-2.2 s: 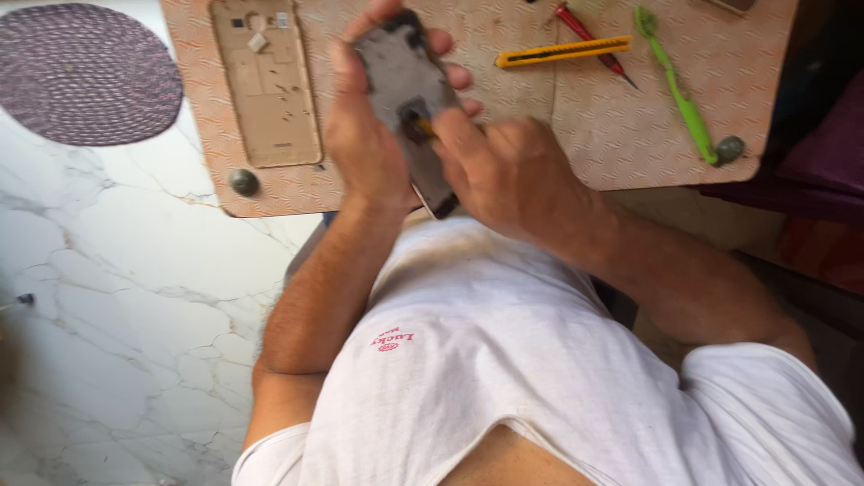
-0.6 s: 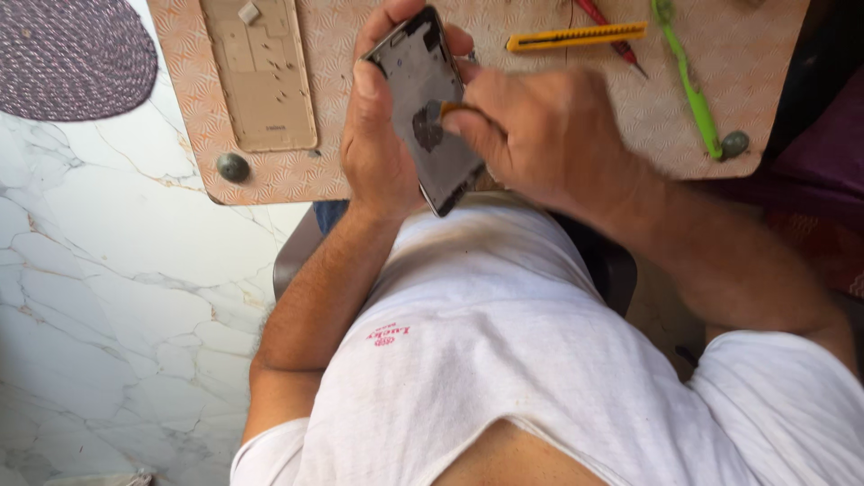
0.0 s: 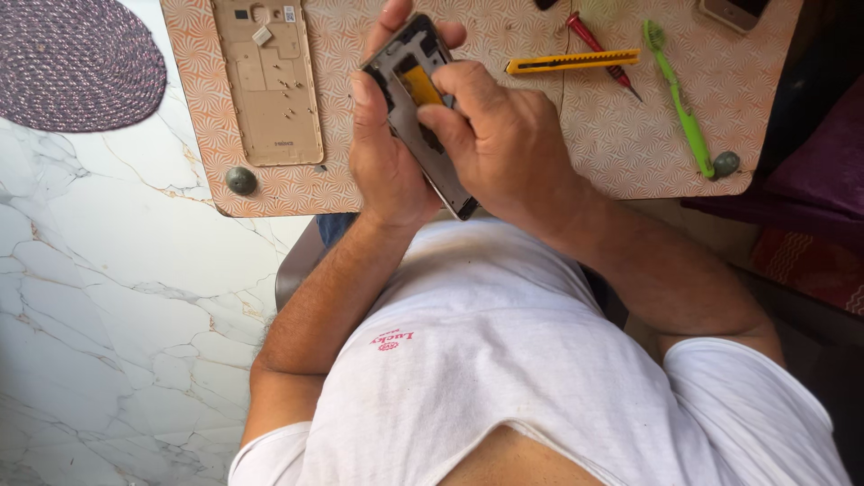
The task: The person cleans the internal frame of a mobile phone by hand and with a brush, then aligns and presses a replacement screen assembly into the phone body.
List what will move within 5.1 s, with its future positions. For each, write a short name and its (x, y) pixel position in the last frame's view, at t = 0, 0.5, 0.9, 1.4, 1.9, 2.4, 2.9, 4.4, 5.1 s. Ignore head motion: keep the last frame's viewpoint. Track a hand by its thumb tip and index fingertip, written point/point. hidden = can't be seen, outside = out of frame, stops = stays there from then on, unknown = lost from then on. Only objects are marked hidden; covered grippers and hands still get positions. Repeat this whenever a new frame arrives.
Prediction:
phone body with exposed grey frame: (419, 119) (421, 119) (415, 103) (419, 106) (415, 106) (397, 98) (388, 100) (419, 109) (417, 121)
flat yellow scraper strip: (421, 88) (423, 73) (483, 80) (451, 163) (449, 132) (468, 143) (422, 106) (443, 116) (441, 143)
left hand: (349, 83)/(399, 20) (347, 88)/(408, 14) (338, 93)/(386, 3) (343, 90)/outside (321, 79)/(383, 3) (303, 80)/(360, 8) (319, 97)/(354, 1) (347, 85)/(392, 14) (342, 85)/(395, 22)
right hand: (423, 110)/(438, 83) (425, 96)/(439, 79) (489, 86)/(484, 61) (500, 194)/(484, 186) (450, 168)/(451, 120) (472, 159)/(481, 105) (422, 123)/(434, 100) (450, 136)/(457, 110) (450, 160)/(456, 138)

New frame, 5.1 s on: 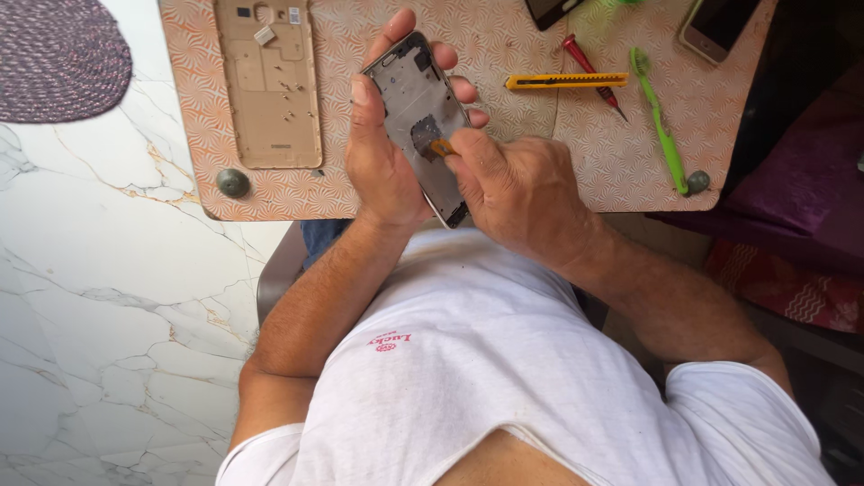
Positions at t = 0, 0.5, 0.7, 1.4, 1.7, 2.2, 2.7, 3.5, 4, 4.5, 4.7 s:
phone body with exposed grey frame: (421, 124) (419, 122) (418, 120) (421, 126) (422, 124) (404, 126) (407, 130) stops
flat yellow scraper strip: (441, 147) (440, 143) (438, 140) (432, 155) (430, 144) (422, 140) (416, 139) (424, 146) (426, 147) stops
left hand: (351, 84)/(403, 26) (347, 79)/(401, 27) (348, 80)/(400, 27) (353, 83)/(402, 29) (355, 82)/(404, 31) (340, 93)/(375, 38) (344, 92)/(387, 35) (349, 92)/(401, 48) (355, 89)/(406, 54) (350, 76)/(409, 49) (348, 80)/(404, 45)
right hand: (449, 165)/(457, 143) (447, 160)/(455, 138) (445, 157)/(455, 136) (440, 159)/(451, 142) (434, 163)/(446, 143) (429, 149)/(442, 133) (421, 156)/(433, 142) (432, 159)/(439, 147) (432, 159)/(440, 150) (434, 168)/(443, 160) (432, 165)/(441, 157)

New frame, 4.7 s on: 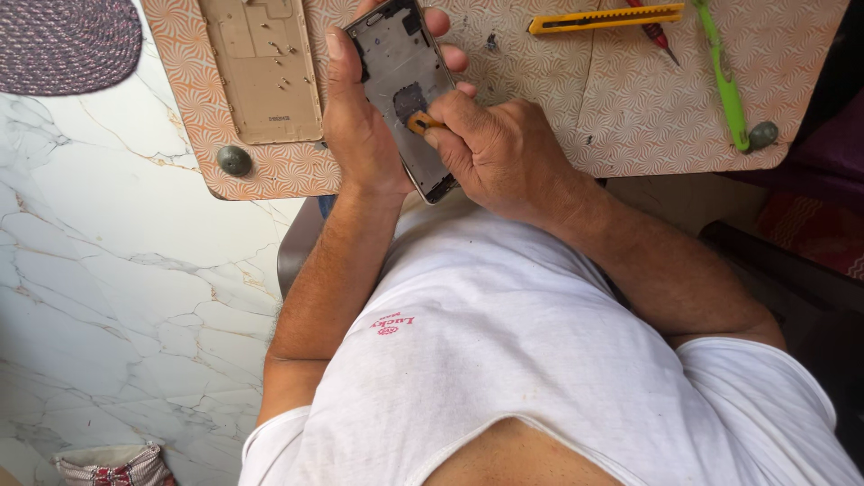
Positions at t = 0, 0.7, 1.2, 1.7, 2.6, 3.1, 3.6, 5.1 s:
phone body with exposed grey frame: (406, 97) (404, 94) (403, 94) (401, 88) (414, 91) (395, 95) (392, 92) (365, 84)
flat yellow scraper strip: (421, 123) (421, 104) (423, 124) (414, 119) (419, 99) (586, 82) (671, 42) (696, 86)
green toothbrush: (722, 73) (722, 73) (722, 73) (722, 73) (722, 73) (722, 73) (722, 73) (577, 106)
left hand: (325, 44)/outside (326, 54)/(384, 2) (323, 55)/outside (320, 48)/outside (339, 48)/outside (301, 44)/outside (301, 44)/(386, 5) (273, 100)/outside
right hand: (431, 135)/(439, 126) (424, 115)/(436, 105) (426, 136)/(436, 121) (426, 131)/(434, 121) (425, 113)/(435, 100) (587, 92)/(602, 83) (673, 24)/(700, 10) (594, 149)/(608, 105)

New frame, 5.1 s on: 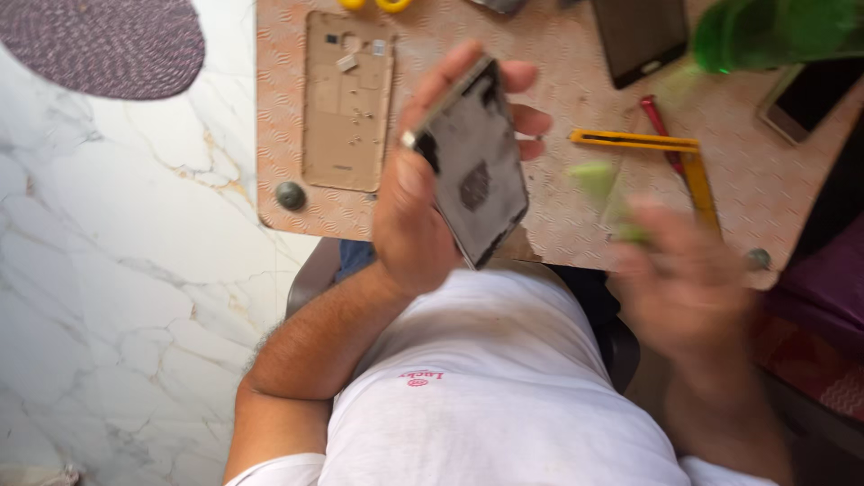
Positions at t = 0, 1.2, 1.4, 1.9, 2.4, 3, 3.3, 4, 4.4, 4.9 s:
phone body with exposed grey frame: (473, 165) (476, 168) (478, 171) (454, 150) (450, 146) (439, 137) (440, 135) (467, 140) (466, 139) (469, 156)
green toothbrush: (614, 209) (539, 139) (536, 157) (526, 215) (530, 224) (648, 170) (746, 184) (734, 206) stops
black phone screen assembly: (641, 34) (641, 34) (641, 34) (641, 34) (641, 34) (641, 34) (641, 34) outside (692, 81) (815, 144)
left hand: (407, 166)/(466, 62) (383, 116)/(476, 54) (387, 122)/(481, 62) (359, 105)/(463, 75) (357, 103)/(452, 78) (353, 112)/(432, 57) (370, 93)/(424, 30) (437, 81)/(469, 16) (450, 88)/(478, 45) (454, 116)/(431, 61)
right hand: (620, 246)/(640, 214) (543, 186)/(549, 139) (542, 202)/(551, 152) (540, 243)/(538, 207) (556, 246)/(541, 222) (641, 212)/(643, 182) (723, 192)/(757, 170) (640, 40)/(690, 2) (735, 82)/(717, 72) (761, 85)/(698, 166)

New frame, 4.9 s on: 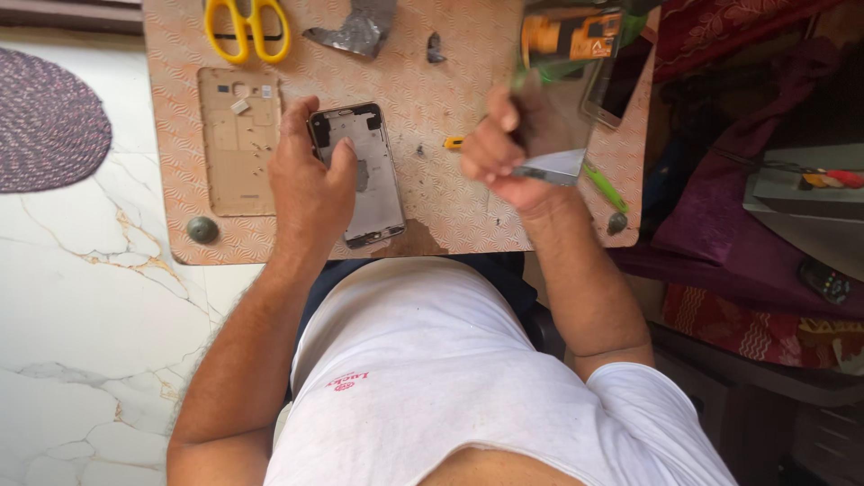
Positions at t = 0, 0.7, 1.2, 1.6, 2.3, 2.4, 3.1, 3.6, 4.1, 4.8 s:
phone body with exposed grey frame: (362, 173) (372, 205) (372, 205) (372, 205) (343, 181) (345, 176) (341, 112) (337, 171) (385, 218) (385, 218)
black phone screen assembly: (560, 92) (473, 140) (454, 137) (457, 158) (421, 188) (406, 195) (368, 180) (380, 171) (399, 150) (368, 166)
left hand: (340, 142)/(311, 102) (422, 98)/(429, 98) (410, 114)/(411, 103) (382, 176)/(301, 114) (339, 146)/(342, 144) (322, 139)/(340, 129) (298, 141)/(374, 120) (311, 135)/(324, 124) (343, 150)/(277, 100) (305, 115)/(368, 90)
right hand: (539, 72)/(519, 134) (468, 122)/(447, 193) (492, 115)/(414, 163) (498, 161)/(462, 148) (453, 177)/(427, 183) (442, 183)/(420, 186) (409, 189)/(411, 166) (421, 180)/(426, 159) (437, 155)/(439, 141) (453, 182)/(467, 173)

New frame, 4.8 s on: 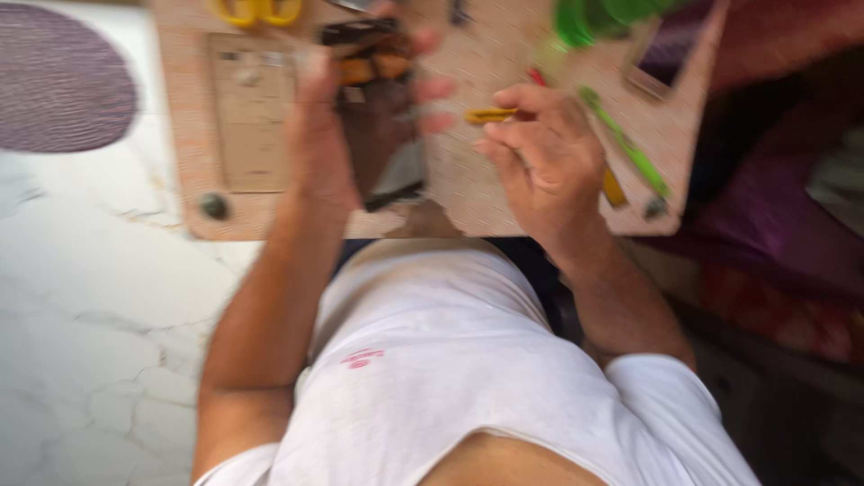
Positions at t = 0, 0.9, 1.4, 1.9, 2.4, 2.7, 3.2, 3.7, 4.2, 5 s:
green toothbrush: (624, 142) (571, 119) (503, 117) (458, 76) (517, 73) (487, 111) (452, 142) (444, 31) (396, 28) outside
black phone screen assembly: (378, 113) (386, 123) (391, 124) (410, 134) (406, 137) (397, 125) (402, 127) (422, 149) (409, 143) (405, 146)
left hand: (305, 48)/(382, 18) (295, 35)/(389, 7) (307, 44)/(402, 17) (340, 56)/(431, 33) (333, 56)/(431, 29) (310, 47)/(408, 15) (299, 58)/(408, 19) (377, 86)/(431, 39) (369, 65)/(404, 40) (306, 44)/(435, 51)
right hand: (478, 135)/(495, 124) (577, 158)/(593, 139) (523, 139)/(524, 109) (500, 107)/(500, 81) (533, 98)/(541, 74) (519, 132)/(518, 107) (425, 144)/(434, 106) (427, 60)/(442, 80) (420, 71)/(404, 33) (424, 32)/(413, 18)

